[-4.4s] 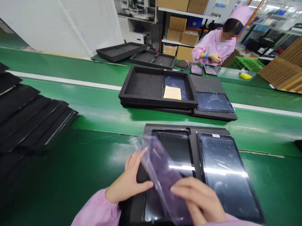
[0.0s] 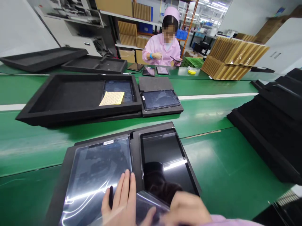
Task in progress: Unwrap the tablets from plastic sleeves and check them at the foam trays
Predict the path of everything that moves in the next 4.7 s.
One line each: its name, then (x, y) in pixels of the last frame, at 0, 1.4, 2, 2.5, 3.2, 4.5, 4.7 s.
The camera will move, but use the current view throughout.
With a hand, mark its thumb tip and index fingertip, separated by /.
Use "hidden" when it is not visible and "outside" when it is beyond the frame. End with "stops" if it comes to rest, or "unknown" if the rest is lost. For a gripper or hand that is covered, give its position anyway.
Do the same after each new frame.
stack of two black tablets: hidden outside (96, 205) (94, 219) hidden (142, 210) outside
left hand: (149, 200)/(132, 175) outside/(72, 221) (48, 216)/(62, 188) outside/(69, 220) unknown
right hand: (170, 208)/(166, 211) (131, 213)/(144, 190) (124, 202)/(133, 178) (129, 184)/(131, 165) unknown

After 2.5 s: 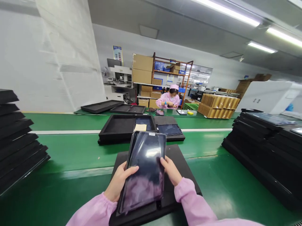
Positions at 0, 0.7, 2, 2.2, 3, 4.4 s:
stack of two black tablets: (144, 171) (154, 162) (168, 147) (169, 148) (173, 148) (175, 153)
left hand: (139, 166)/(137, 166) (131, 148)/(137, 152) (161, 126)/(161, 133) (162, 126)/(163, 133) (164, 128)/(166, 128) (162, 130)/(162, 133)
right hand: (158, 158)/(155, 158) (159, 166)/(157, 156) (165, 166)/(166, 141) (169, 169)/(168, 141) (177, 168)/(172, 141) (175, 177)/(172, 144)

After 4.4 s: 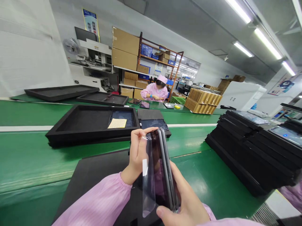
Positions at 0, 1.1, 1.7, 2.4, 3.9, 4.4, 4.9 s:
stack of two black tablets: (160, 171) (157, 171) (148, 180) (152, 182) stops
left hand: (143, 135)/(143, 138) (147, 136)/(147, 127) (150, 142)/(154, 131) (142, 139)/(153, 128) (146, 139)/(152, 130) stops
right hand: (158, 211)/(157, 158) outside/(149, 156) (150, 217)/(158, 163) (156, 215)/(160, 166) outside/(149, 160) outside/(147, 161) outside/(150, 162)

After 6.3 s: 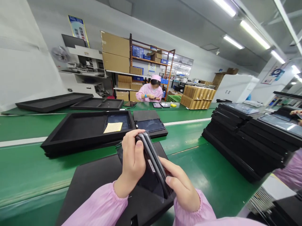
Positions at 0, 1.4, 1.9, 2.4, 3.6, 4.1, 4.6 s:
stack of two black tablets: (151, 167) (150, 166) (145, 168) (138, 174) (143, 164) stops
left hand: (138, 141)/(144, 133) (136, 140)/(143, 135) (125, 141)/(129, 134) (114, 126)/(121, 135) (126, 126)/(125, 134) stops
right hand: (166, 181)/(155, 156) (157, 192)/(144, 159) (152, 196)/(143, 161) (145, 219)/(133, 176) (152, 224)/(143, 184) (153, 218)/(144, 183) unknown

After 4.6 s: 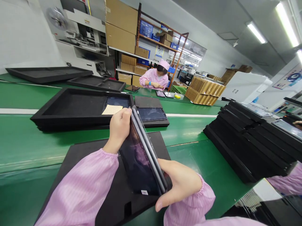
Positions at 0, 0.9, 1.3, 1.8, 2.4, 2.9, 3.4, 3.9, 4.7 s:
stack of two black tablets: (144, 154) (144, 157) (144, 162) (149, 173) (164, 183) (172, 186) (181, 191) (177, 190) (163, 182)

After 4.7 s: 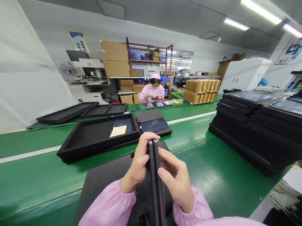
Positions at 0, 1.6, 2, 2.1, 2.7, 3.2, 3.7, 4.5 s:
stack of two black tablets: (154, 183) (147, 154) (143, 163) (144, 162) (148, 158) (150, 158) (149, 159) (145, 181)
left hand: (149, 152)/(157, 141) (121, 126)/(131, 131) (122, 133)/(129, 142) (125, 133)/(131, 143) (133, 131)/(137, 141) (137, 130)/(136, 141) (135, 132)/(137, 142) (130, 139)/(132, 148)
right hand: (157, 171)/(154, 149) (149, 175)/(148, 177) unknown

